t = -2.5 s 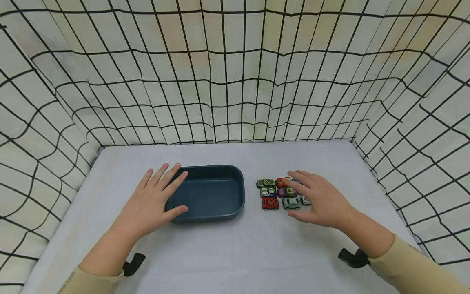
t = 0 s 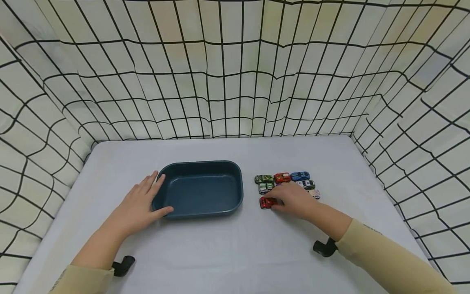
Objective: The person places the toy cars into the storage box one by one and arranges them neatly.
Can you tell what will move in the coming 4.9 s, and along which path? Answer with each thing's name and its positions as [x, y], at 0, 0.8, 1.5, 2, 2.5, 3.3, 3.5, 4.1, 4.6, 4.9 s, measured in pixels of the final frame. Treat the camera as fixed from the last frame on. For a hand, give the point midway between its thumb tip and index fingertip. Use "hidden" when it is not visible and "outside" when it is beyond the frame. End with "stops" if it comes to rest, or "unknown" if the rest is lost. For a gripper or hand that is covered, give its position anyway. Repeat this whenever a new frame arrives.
red toy car: [268, 203] [270, 203] [270, 206] [269, 206] [269, 205] [254, 180] [236, 183] [198, 194] [192, 201] [191, 202]
right hand: [258, 203] [259, 203] [258, 205] [258, 206] [258, 203] [244, 180] [227, 181] [188, 191] [183, 198] [183, 200]

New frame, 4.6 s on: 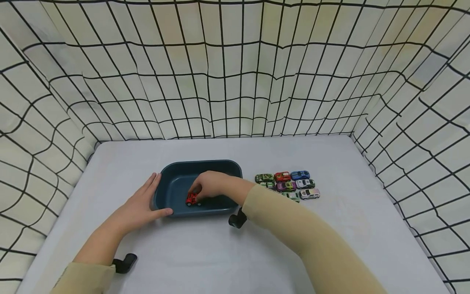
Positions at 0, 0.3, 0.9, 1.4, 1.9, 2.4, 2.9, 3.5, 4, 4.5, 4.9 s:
red toy car: [193, 199] [193, 200] [191, 201] [181, 203] stops
right hand: [184, 197] [184, 198] [184, 197] [174, 200] [171, 201] [171, 200] [180, 194] [211, 188] [255, 185] [260, 185] [260, 185]

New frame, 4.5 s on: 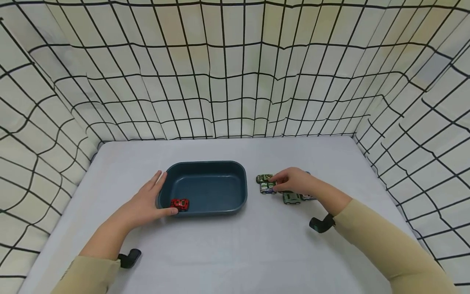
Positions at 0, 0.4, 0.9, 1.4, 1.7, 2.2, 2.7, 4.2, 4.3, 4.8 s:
white, green and blue toy car: [268, 188] [268, 188] [267, 189] [265, 193] [265, 193] [264, 194] [265, 189] [197, 183] [194, 183] [187, 190]
right hand: [261, 185] [262, 185] [259, 188] [257, 190] [254, 192] [252, 192] [254, 188] [186, 181] [182, 182] [175, 190]

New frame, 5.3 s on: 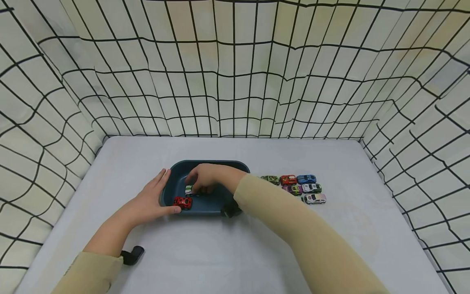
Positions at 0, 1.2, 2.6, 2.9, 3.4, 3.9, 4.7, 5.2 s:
right hand: [181, 187] [181, 187] [198, 170] [222, 164] [258, 174] [259, 176] [259, 179] [258, 181]

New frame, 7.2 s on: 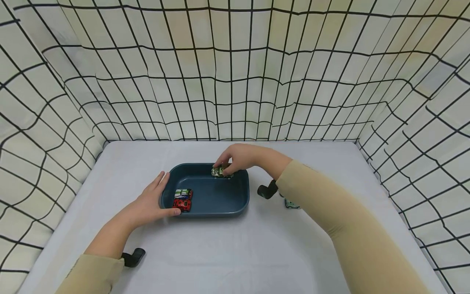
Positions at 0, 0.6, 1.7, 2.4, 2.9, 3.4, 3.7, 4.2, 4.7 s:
green camouflage toy car: [221, 172] [197, 178] [194, 182] [188, 183] stops
right hand: [209, 171] [185, 178] [185, 182] [181, 181] [184, 177] [210, 166] [241, 169] [273, 174] [274, 179]

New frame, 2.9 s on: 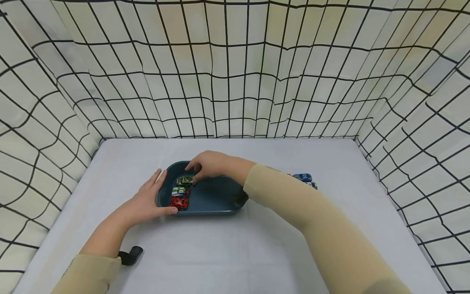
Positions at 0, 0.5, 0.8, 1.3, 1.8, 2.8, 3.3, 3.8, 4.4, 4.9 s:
orange toy car: [284, 178] [284, 178] [284, 178] [284, 178] [283, 179] [283, 172] [281, 166] [266, 166] [225, 184] [209, 199]
right hand: [181, 175] [207, 164] [238, 167] [270, 172] [272, 177] [272, 172] [271, 166] [255, 165] [215, 182] [198, 195]

